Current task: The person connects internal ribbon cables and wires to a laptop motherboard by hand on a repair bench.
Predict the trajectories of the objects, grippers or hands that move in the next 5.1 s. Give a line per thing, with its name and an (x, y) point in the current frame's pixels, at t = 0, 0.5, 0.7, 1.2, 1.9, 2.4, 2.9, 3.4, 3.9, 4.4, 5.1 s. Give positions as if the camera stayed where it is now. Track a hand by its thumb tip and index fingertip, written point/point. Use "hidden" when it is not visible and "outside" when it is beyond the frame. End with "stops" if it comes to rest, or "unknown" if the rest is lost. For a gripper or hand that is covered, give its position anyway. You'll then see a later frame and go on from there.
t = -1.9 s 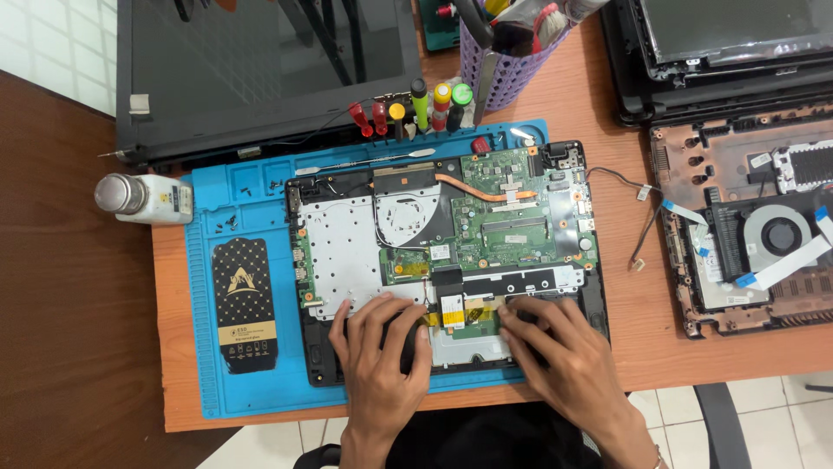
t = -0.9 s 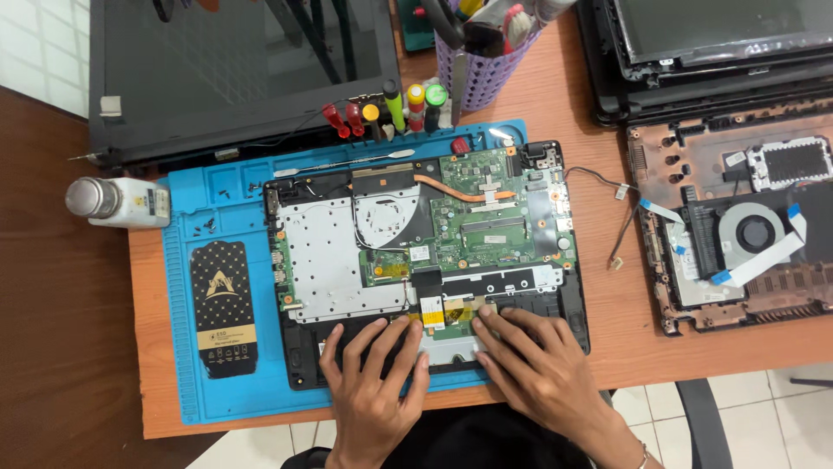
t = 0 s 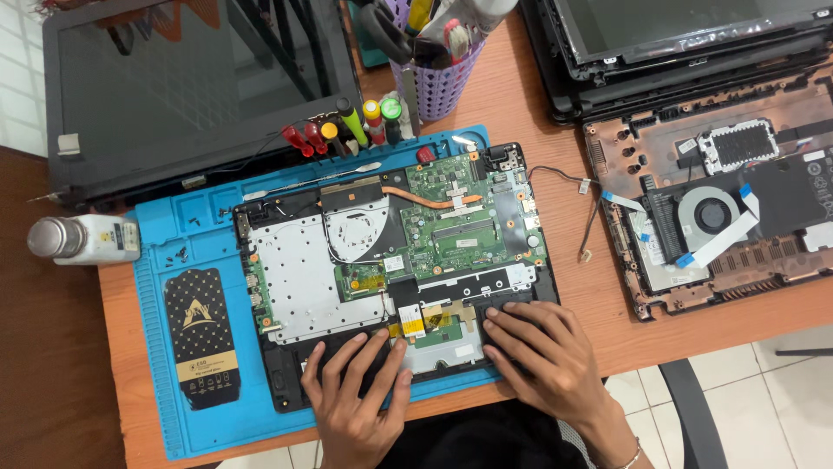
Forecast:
thin black cable with white connector and tag: (590, 186) (590, 186) (590, 186) (590, 186) (590, 186) (590, 186) (590, 186) (605, 201) (618, 208) (608, 210) (467, 223)
left hand: (405, 373)/(402, 351) (343, 366)/(336, 341) (283, 350)/(256, 321) (277, 351)/(248, 317) (265, 350)/(263, 309) (274, 352)/(271, 313) (398, 310)/(408, 292) (476, 304)/(490, 288) (513, 279)/(522, 261) (587, 245)/(571, 183) (429, 252)/(440, 259)
right hand: (492, 348)/(488, 325) (543, 306)/(548, 284) (546, 292)/(563, 240) (541, 284)/(550, 237) (547, 274)/(551, 231) (548, 267)/(547, 225) (585, 278)/(603, 270) (614, 270)/(622, 271) (677, 283)/(679, 277) (674, 295)/(679, 281) (518, 221)/(508, 184)

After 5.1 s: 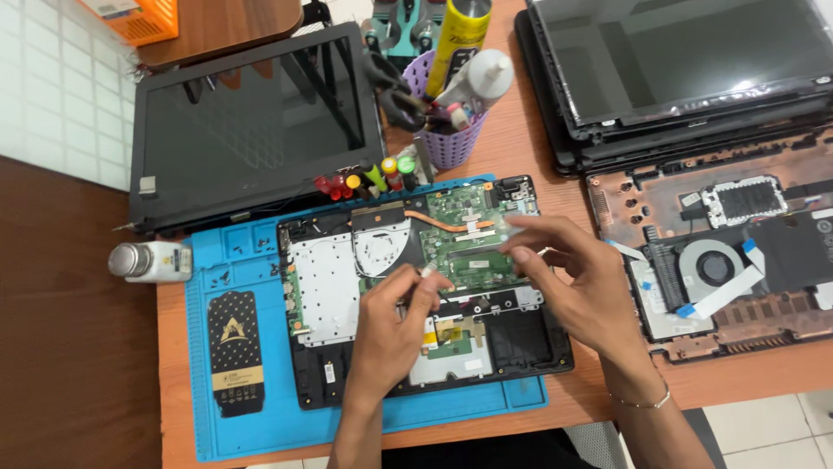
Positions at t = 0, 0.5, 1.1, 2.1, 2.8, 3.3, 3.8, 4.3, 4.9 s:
thin black cable with white connector and tag: (474, 254) (408, 293) (389, 325) (402, 298) (368, 290) (368, 304) (358, 293) (354, 274) (350, 306)
left hand: (435, 278)/(446, 286) (382, 289)/(399, 293) (400, 325)/(411, 322) (379, 324)/(402, 322) (299, 318)/(314, 305) (305, 334)/(318, 319) (287, 352)/(288, 343) (252, 290)/(274, 278) (281, 259)/(285, 243)
right hand: (518, 255)/(510, 221) (447, 304)/(432, 280) (436, 317)/(428, 302) (433, 345)/(420, 318) (443, 312)/(438, 301) (387, 323)/(377, 293) (376, 289)/(372, 284) (388, 269)/(384, 257) (380, 282)/(378, 267)

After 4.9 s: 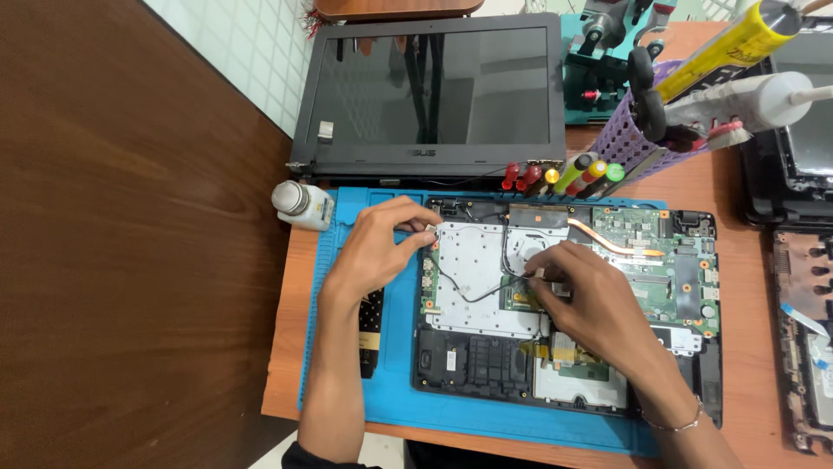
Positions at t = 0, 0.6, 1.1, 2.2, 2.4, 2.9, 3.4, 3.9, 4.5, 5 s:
thin black cable with white connector and tag: (479, 298) (488, 291) (500, 226) (492, 220) (475, 220) (482, 212) stops
left hand: (435, 237)/(440, 222) (427, 231)/(431, 227) (425, 225)/(426, 225) (433, 229)/(430, 227) (428, 228)/(429, 224) (414, 229)/(425, 223) (415, 225)/(419, 222) (424, 230)/(423, 227) stops
right hand: (534, 285)/(534, 269) (522, 281)/(515, 255) (524, 271)/(523, 236) (501, 276)/(501, 242) (466, 255)/(468, 231) (458, 260)/(438, 227) stops

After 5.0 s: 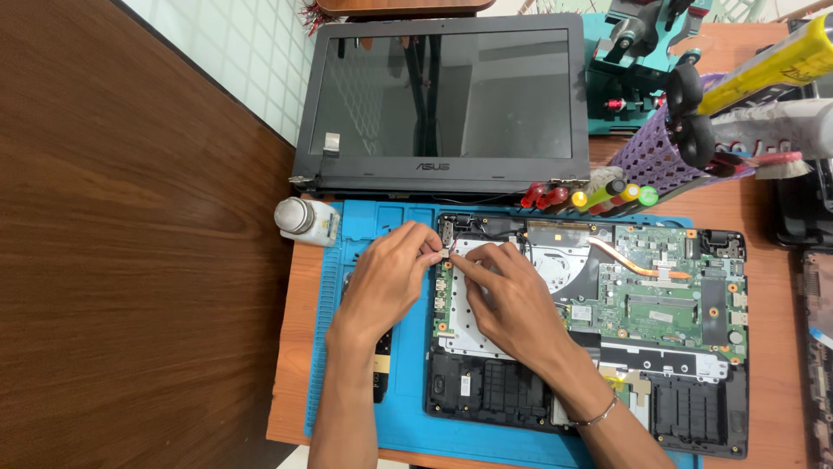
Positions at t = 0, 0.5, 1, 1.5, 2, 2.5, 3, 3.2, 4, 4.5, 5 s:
thin black cable with white connector and tag: (498, 236) (500, 237) (500, 236) (500, 236) (498, 236) (499, 238) (475, 231) (476, 230) (486, 236) (474, 231) (472, 232)
left hand: (438, 252)/(432, 247) (435, 253)/(430, 249) (436, 254)/(431, 254) (444, 245)/(431, 254) (443, 244)/(430, 259) (435, 239)/(424, 253) (450, 246)/(432, 254) (447, 248)/(431, 258) (446, 245)/(430, 257) (447, 244)/(429, 255) (449, 245)/(450, 235)
right hand: (472, 287)/(453, 255) (470, 286)/(452, 256) (472, 286)/(454, 256) (471, 286)/(453, 256) (471, 287)/(453, 257) (474, 288)/(455, 256) (492, 267)/(483, 229) (494, 265)/(485, 235) (498, 255)/(494, 231) (487, 249)/(481, 233) (489, 249)/(481, 231)

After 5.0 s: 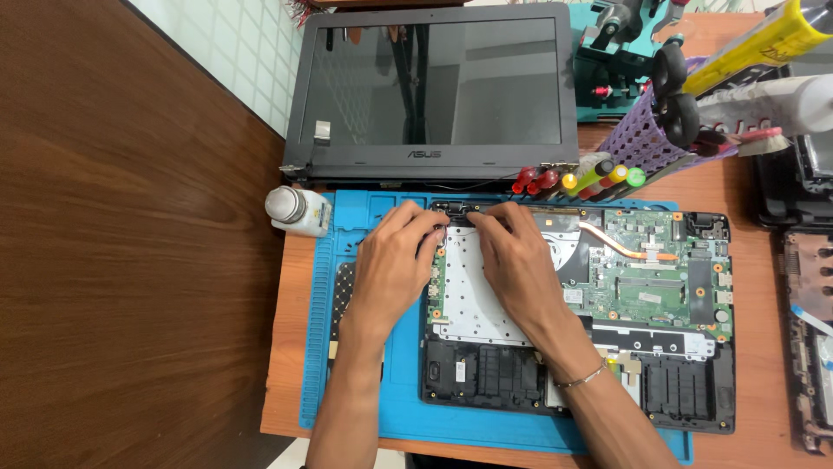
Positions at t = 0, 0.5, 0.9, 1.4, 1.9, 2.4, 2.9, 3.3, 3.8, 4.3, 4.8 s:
thin black cable with white connector and tag: (465, 218) (472, 216) (474, 217) (494, 249) (490, 250) (485, 225) (487, 220) (484, 218) stops
left hand: (442, 231)/(443, 220) (440, 235)/(453, 216) (442, 232)/(454, 215) (442, 230)/(454, 217) (441, 235)/(456, 218) (445, 238)/(460, 219) (447, 238)/(463, 218) (455, 242)/(468, 216) (454, 241)/(469, 217) (453, 237)/(465, 220) (463, 240)/(469, 218)
right hand: (481, 234)/(473, 216) (481, 229)/(478, 212) (483, 228)/(479, 213) (480, 239)/(476, 225) (477, 249)/(471, 232) (488, 237)/(489, 224) (491, 226)/(490, 212) (492, 229)/(489, 214) (491, 224)/(490, 209) (490, 229)/(487, 214) (487, 231)/(484, 217)

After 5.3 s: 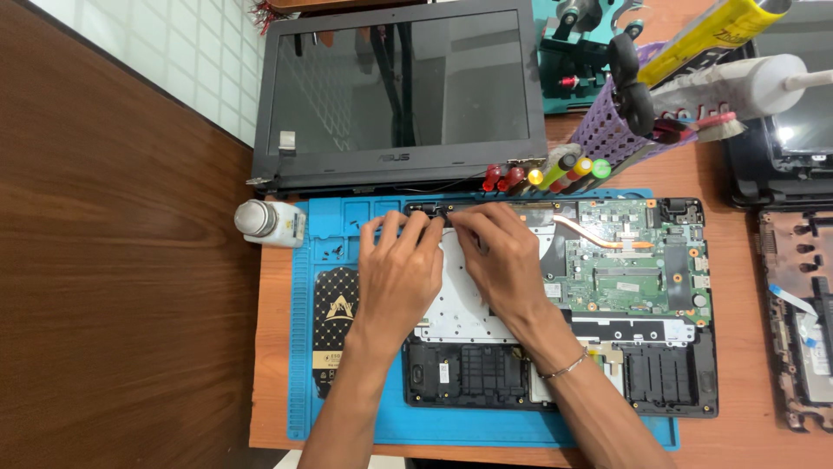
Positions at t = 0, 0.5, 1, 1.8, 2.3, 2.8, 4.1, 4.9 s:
thin black cable with white connector and tag: (449, 220) (456, 222) (462, 230) (472, 254) (470, 256) (472, 234) (477, 224) (495, 243)
left hand: (438, 245)/(438, 220) (438, 247)/(442, 220) (423, 241)/(435, 213) (429, 244)/(444, 220) (431, 241)/(446, 219) (431, 246)/(448, 222) (444, 260)/(459, 228) (454, 254)/(463, 227)
right hand: (459, 227)/(456, 215) (464, 229)/(460, 218) (464, 233)/(460, 222) (466, 237)/(465, 229) (463, 250)/(458, 235) (474, 241)/(474, 228) (480, 226)/(486, 222) (492, 280)/(510, 268)

